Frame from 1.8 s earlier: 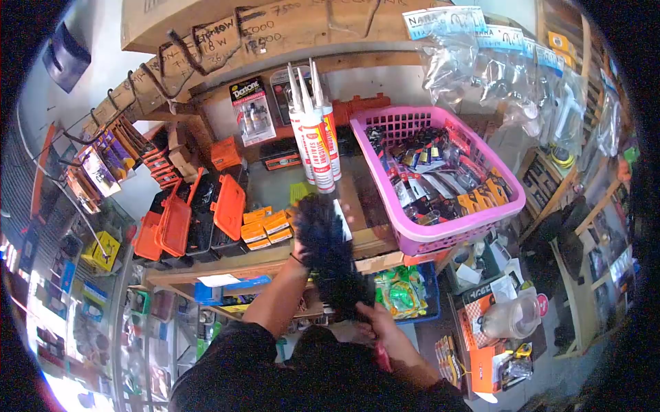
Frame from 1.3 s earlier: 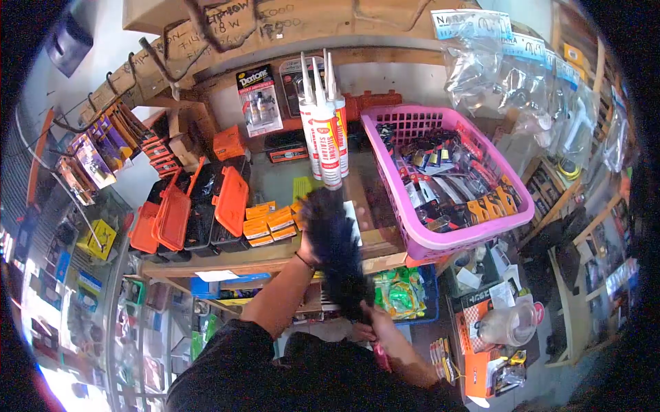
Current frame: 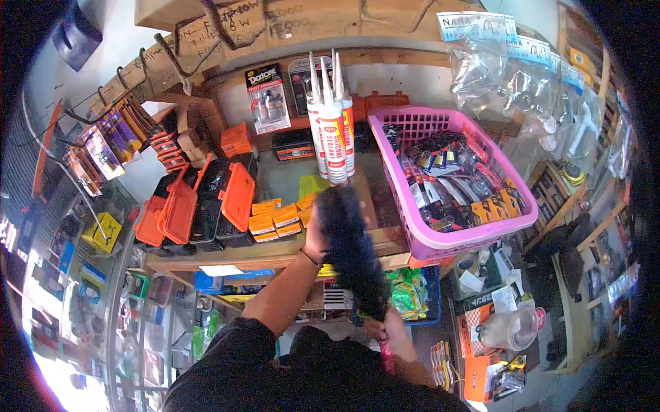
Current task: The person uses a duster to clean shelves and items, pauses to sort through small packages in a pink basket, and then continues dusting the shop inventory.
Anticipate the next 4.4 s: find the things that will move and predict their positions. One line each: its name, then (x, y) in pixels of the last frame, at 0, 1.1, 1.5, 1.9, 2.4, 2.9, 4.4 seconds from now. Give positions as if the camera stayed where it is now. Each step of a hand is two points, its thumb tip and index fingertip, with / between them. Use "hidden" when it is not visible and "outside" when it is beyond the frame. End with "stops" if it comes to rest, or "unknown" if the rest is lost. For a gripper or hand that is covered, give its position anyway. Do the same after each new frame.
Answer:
black feather duster with pink handle: (353, 257) (344, 262) (366, 260) (340, 264) (365, 260) stops
large brass padlock on dark card with white back: hidden (356, 216) (339, 222) (353, 221) (339, 223) (340, 223) (335, 230)
left hand: (313, 196)/(352, 194) (314, 198)/(359, 200) stops
right hand: (385, 297)/(370, 308) (375, 298)/(362, 305) (362, 280)/(349, 286) (372, 302)/(361, 310) (369, 299)/(361, 313) (382, 302)/(379, 324) (369, 316)/(358, 327)

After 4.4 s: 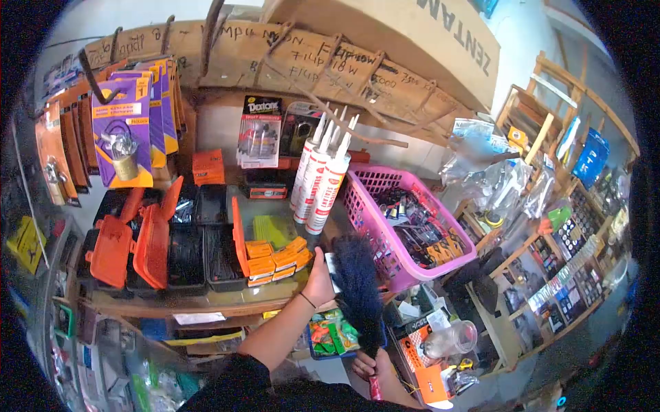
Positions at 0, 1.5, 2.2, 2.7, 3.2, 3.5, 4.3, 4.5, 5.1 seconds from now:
black feather duster with pink handle: (361, 299) (342, 294) (344, 293) (343, 301) (336, 303) (336, 301) (329, 301) (348, 280) (342, 286)
large brass padlock on dark card with white back: (333, 272) hidden hidden (347, 260) (346, 261) (344, 260) (345, 258) (339, 264) (325, 264)
left hand: (318, 244)/(353, 249) (314, 244)/(344, 241) (308, 244)/(338, 237) (308, 247)/(344, 241) (311, 251)/(344, 243) (307, 247)/(340, 240) (311, 243)/(343, 238) (318, 242)/(346, 240) (305, 241)/(331, 238)
right hand: (369, 341)/(366, 351) (378, 321)/(375, 331) (377, 320)/(374, 331) (379, 326)/(371, 338) (375, 328)/(364, 339) (378, 324)/(371, 335) (374, 323)/(368, 330) (374, 312)/(369, 320) (370, 316)/(367, 329)

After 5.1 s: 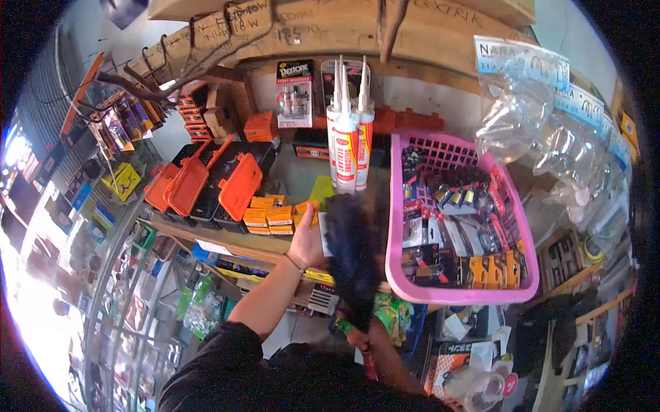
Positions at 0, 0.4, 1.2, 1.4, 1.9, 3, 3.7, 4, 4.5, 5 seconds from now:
black feather duster with pink handle: (353, 266) (342, 276) (387, 233) (382, 223) (367, 224) stops
large brass padlock on dark card with white back: (326, 234) (338, 232) (286, 300) (273, 300) (256, 295) (80, 127) (108, 126) stops
left hand: (307, 203)/(344, 207) (314, 207)/(343, 213) (281, 278)/(307, 283) (274, 287)/(292, 287) (257, 304)/(268, 286) (82, 141)/(67, 136) (111, 140)/(91, 136) (121, 142)/(102, 134) (145, 229)/(130, 209) (218, 273)/(225, 251)
right hand: (363, 312)/(352, 323) (345, 335)/(349, 325) (356, 301)/(374, 281) (355, 276)/(370, 256) (336, 278)/(355, 254) (77, 176)/(67, 147) (106, 167)/(104, 144) (105, 175)/(98, 155) (228, 322)/(211, 297) (436, 250)/(447, 243)

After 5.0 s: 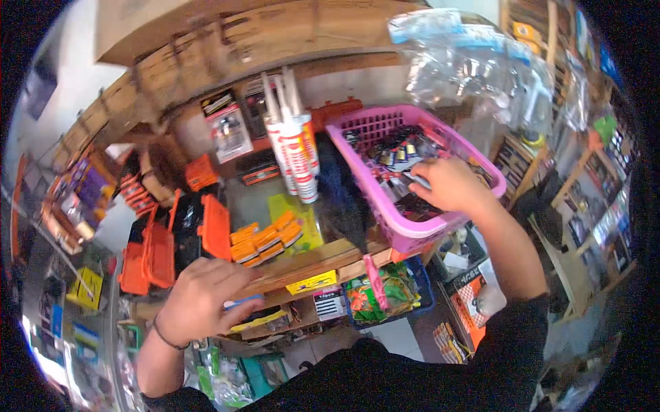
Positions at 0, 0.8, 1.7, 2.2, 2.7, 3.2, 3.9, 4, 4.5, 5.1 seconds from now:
black feather duster with pink handle: (349, 211) (349, 211) (349, 211) (349, 211) (349, 211) (349, 211) (349, 211) (349, 211) (346, 212) (363, 268)
small padlock on dark blue card: hidden hidden hidden hidden hidden (429, 150) (330, 331) (321, 345) (279, 351) (305, 337)
left hand: (258, 301)/(255, 274) (402, 156)/(390, 159) (392, 167)/(377, 177) (388, 171)/(371, 181) (386, 164)/(370, 168) (351, 107)/(366, 121) (303, 323)/(351, 319) (299, 342)/(338, 336) (261, 348)/(295, 343) (288, 322)/(322, 325)
right hand: (418, 187)/(423, 179) (416, 200)/(418, 194) (399, 152)/(395, 149) (391, 144)/(381, 129) (396, 140)/(396, 139) (443, 149)/(441, 145) (346, 321)/(347, 314) (342, 325)/(345, 318) (354, 263)/(358, 269) (366, 332)/(370, 340)

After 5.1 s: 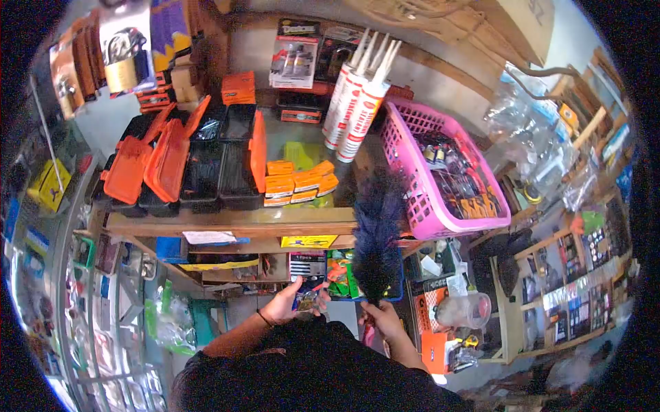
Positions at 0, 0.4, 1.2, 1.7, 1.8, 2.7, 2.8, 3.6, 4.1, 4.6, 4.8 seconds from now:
black feather duster with pink handle: (377, 242) (372, 290) (383, 244) (384, 221) (360, 231) (356, 242) (379, 231) (386, 232) (366, 243) (369, 240) (383, 232)
small padlock on dark blue card: (309, 296) (317, 281) (353, 205) (352, 187) (352, 187) (356, 187) (345, 185) (349, 189) (359, 188) (351, 191) (348, 192)
left hand: (299, 275)/(327, 287) (310, 276)/(328, 270) (354, 168)/(381, 180) (343, 155)/(371, 168) (346, 162)/(373, 172) (333, 168)/(366, 171) (339, 162)/(373, 166) (340, 165)/(376, 167) (336, 167)/(369, 172) (339, 167)/(371, 169) (336, 165)/(367, 166)
right hand: (365, 304)/(367, 312) (395, 367)/(405, 368) (374, 308)/(370, 314) (388, 286)/(389, 299) (384, 293)/(389, 306) (383, 295)/(385, 310) (388, 288)/(388, 306) (395, 287)/(399, 302) (388, 296)/(395, 310) (386, 297)/(393, 312) (392, 288)/(395, 304)

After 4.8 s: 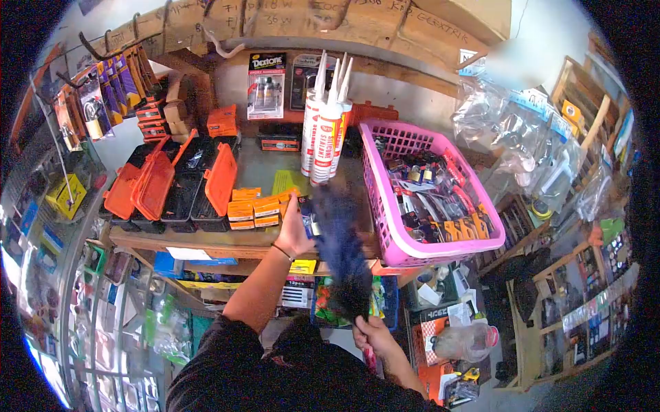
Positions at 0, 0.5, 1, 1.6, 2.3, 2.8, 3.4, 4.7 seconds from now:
black feather duster with pink handle: (343, 257) (360, 260) (350, 256) (341, 262) (348, 262) (338, 257) (348, 257) (335, 261)
left hand: (294, 190)/(328, 191) (303, 187)/(333, 193) (303, 185)/(340, 194) (303, 187)/(338, 194) (307, 187)/(339, 197) (308, 190)/(339, 199) (311, 190)/(341, 198) (302, 189)/(336, 195)
right hand: (358, 317)/(361, 333) (369, 320)/(371, 335) (366, 314)/(368, 331) (357, 320)/(362, 335) (363, 314)/(362, 327) (360, 315)/(359, 326) (358, 315)/(359, 333) (349, 323)/(346, 337)

